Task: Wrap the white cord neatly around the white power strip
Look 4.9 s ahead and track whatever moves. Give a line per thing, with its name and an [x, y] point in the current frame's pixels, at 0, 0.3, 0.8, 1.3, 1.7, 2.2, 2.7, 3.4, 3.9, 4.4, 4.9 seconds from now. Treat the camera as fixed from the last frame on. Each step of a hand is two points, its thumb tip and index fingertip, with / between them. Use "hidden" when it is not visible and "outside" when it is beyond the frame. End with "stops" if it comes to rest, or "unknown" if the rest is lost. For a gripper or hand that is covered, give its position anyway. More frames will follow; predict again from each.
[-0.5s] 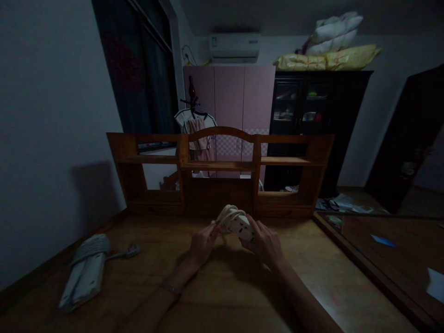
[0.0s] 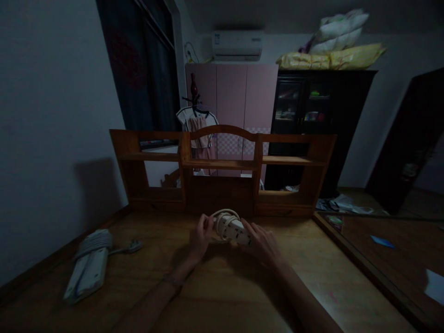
white power strip with cord: [234, 229] [233, 229] [240, 218] [241, 218] [237, 223] [241, 218] [257, 216] [266, 224] [257, 228] [248, 237] [247, 242]
left hand: [213, 220]/[212, 225] [205, 216]/[207, 219] [224, 228]/[222, 212] [230, 236]/[232, 232] [215, 224]/[217, 228] [204, 215]/[208, 217] [204, 216]/[208, 219] [210, 219]/[214, 224] [222, 225]/[219, 208] [228, 234]/[225, 235] [217, 222]/[219, 225]
right hand: [244, 244]/[243, 220] [244, 243]/[242, 220] [247, 234]/[252, 213] [247, 234]/[253, 213] [246, 239]/[248, 216] [250, 233]/[252, 212] [257, 221]/[259, 218] [270, 216]/[255, 221] [259, 223]/[249, 229] [250, 233]/[242, 242] [250, 239]/[240, 248]

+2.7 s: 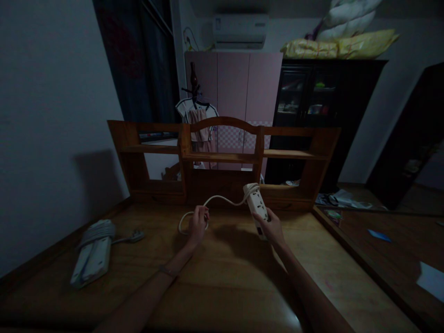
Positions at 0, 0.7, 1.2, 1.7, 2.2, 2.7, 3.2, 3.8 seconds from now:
white power strip with cord: [257, 208] [265, 216] [256, 220] [248, 228] [246, 233] [267, 215] [287, 209] [309, 209]
left hand: [204, 208]/[208, 211] [210, 211]/[214, 215] [222, 216]/[220, 201] [228, 225]/[225, 227] [217, 214]/[219, 217] [218, 211]/[217, 220] [232, 228]/[230, 223] [220, 214]/[219, 221]
right hand: [257, 214]/[259, 210] [270, 208]/[255, 213] [258, 215]/[249, 221] [249, 225]/[241, 233] [249, 230]/[240, 239] [274, 209]/[256, 216] [295, 206]/[277, 203] [317, 210]/[310, 201]

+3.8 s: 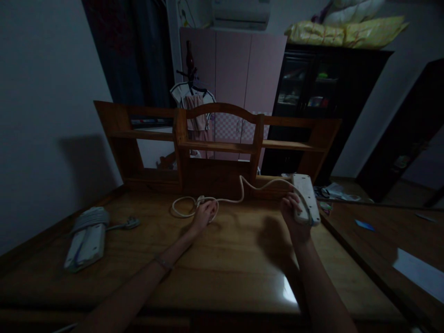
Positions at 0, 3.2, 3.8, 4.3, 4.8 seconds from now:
white power strip with cord: [305, 199] [293, 211] [302, 214] stops
right hand: [313, 200]/[306, 191] [303, 208]/[291, 204] stops

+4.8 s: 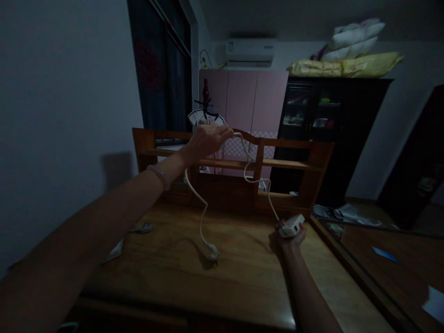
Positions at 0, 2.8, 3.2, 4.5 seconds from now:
white power strip with cord: [291, 227] [271, 215] [249, 218] [233, 228]
left hand: [228, 136]/[228, 137] [224, 216]/[227, 213] [231, 225]/[233, 218] [235, 249]/[240, 240]
right hand: [301, 224]/[290, 220] [280, 212]/[268, 212] [248, 218]/[248, 219] [253, 213]/[251, 216]

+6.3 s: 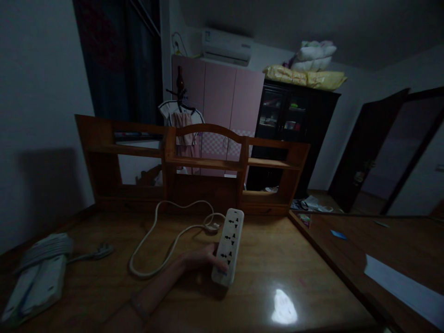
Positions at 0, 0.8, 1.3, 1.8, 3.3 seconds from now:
white power strip with cord: [228, 246] [214, 244] [210, 256] [214, 252] [209, 289]
left hand: [227, 270]/[233, 257] [213, 224]/[227, 234] [215, 249]/[224, 265] [225, 240]/[233, 253] [224, 271]/[235, 281]

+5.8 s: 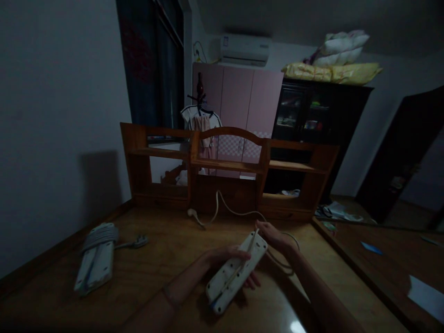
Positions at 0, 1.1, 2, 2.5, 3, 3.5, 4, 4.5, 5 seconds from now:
white power strip with cord: [237, 272] [239, 259] [210, 221] [220, 219] [241, 242] [249, 250] [237, 227] [217, 218] [225, 227]
left hand: [245, 254]/[257, 272] [249, 235]/[256, 250] [221, 211]/[214, 204] [224, 224]/[224, 211] [239, 249]/[249, 238] [249, 254]/[257, 241] [241, 233]/[240, 215] [216, 225]/[218, 206] [222, 231]/[231, 215]

